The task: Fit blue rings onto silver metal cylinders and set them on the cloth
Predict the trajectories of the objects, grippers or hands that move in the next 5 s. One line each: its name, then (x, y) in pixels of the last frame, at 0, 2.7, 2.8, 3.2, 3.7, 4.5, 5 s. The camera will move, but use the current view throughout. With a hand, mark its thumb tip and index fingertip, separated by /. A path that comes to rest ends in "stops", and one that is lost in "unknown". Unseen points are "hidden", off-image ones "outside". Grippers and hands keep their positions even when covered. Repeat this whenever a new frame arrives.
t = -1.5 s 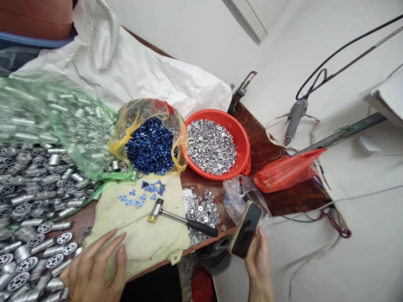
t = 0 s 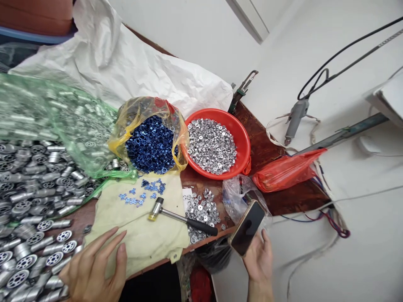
left hand: (123, 241)/(124, 233) (123, 210)/(123, 204) stops

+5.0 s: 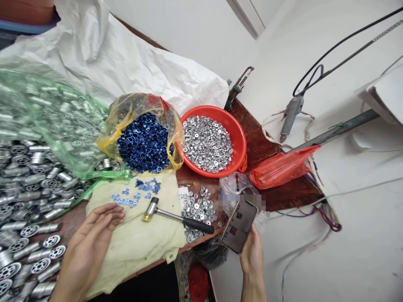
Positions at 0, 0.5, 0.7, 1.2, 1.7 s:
smartphone: (239, 226) (239, 226) (243, 222) (255, 223) (253, 222)
right hand: (252, 222)/(245, 214) (253, 222)/(244, 213) (257, 224)/(246, 213) (256, 235)/(259, 217) (251, 234)/(258, 216)

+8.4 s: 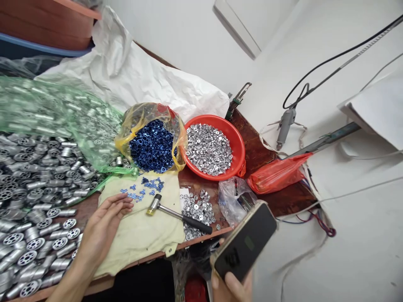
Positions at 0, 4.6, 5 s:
smartphone: (244, 243) hidden (228, 280)
left hand: (125, 199)/(126, 194) (133, 213)/(138, 202) (122, 235)/(125, 218)

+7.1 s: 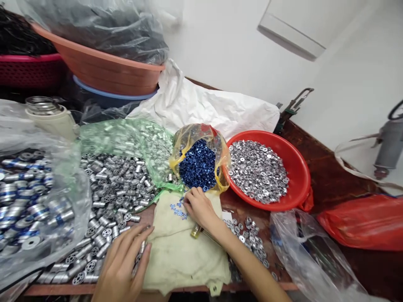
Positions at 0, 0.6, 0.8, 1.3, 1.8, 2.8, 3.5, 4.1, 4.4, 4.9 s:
silver metal cylinder: hidden (153, 203) (173, 231) (181, 237) (184, 241) (185, 236) (187, 241) (186, 240) (186, 241) (190, 247)
blue ring: hidden (179, 232) (179, 230) (185, 240) (185, 242) (184, 238) (186, 241) (185, 241) (184, 241) (190, 248)
silver washer: hidden hidden hidden hidden hidden (234, 227) (192, 236) (191, 238) stops
left hand: (148, 243)/(155, 226) (155, 205)/(156, 202) (170, 233)/(173, 229) (182, 238)/(182, 233) (177, 250)/(183, 229) (184, 235)/(184, 233) (183, 239)/(186, 236) (183, 241)/(185, 237) (181, 244)/(185, 238) (177, 240)/(181, 228)
right hand: (184, 201)/(184, 203) (182, 235)/(175, 230) (183, 234)/(180, 225) (187, 240)/(185, 235) (186, 245)/(182, 239) (236, 228)/(234, 227) (194, 240)/(193, 232) (192, 242)/(191, 234) (192, 244)/(189, 236) (184, 256)/(186, 242)

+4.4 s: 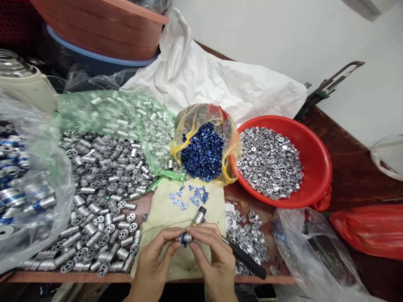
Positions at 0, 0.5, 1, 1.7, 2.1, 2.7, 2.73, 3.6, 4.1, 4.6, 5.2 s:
silver metal cylinder: (185, 239) (189, 247) (175, 221) (180, 229) (179, 231) (183, 236) (182, 235) (176, 232) (181, 241) (188, 252) (195, 251)
blue ring: (183, 239) (189, 248) (175, 223) (178, 230) (177, 231) (183, 239) (181, 239) (176, 236) (178, 241) (186, 255) (194, 251)
silver washer: hidden hidden hidden hidden hidden (194, 234) (192, 233) (187, 229) (187, 240) (191, 247) (199, 246)
left hand: (179, 241)/(184, 234) (175, 238)/(180, 224) (175, 223)/(179, 220) (181, 234)/(179, 226) (179, 235)/(180, 227) (180, 236)/(184, 231) (180, 236)/(183, 230) (176, 235)/(179, 227) (179, 244)/(184, 236) (182, 255)/(182, 247) (143, 194)/(144, 193)
right hand: (192, 243)/(188, 236) (182, 256)/(185, 241) (204, 201)/(201, 193) (198, 185)/(193, 177) (234, 203)/(228, 202) (204, 237)/(199, 231) (199, 239)/(194, 234) (193, 239)/(186, 228) (193, 241)/(188, 235) (189, 261)/(191, 244) (196, 201)/(193, 204)

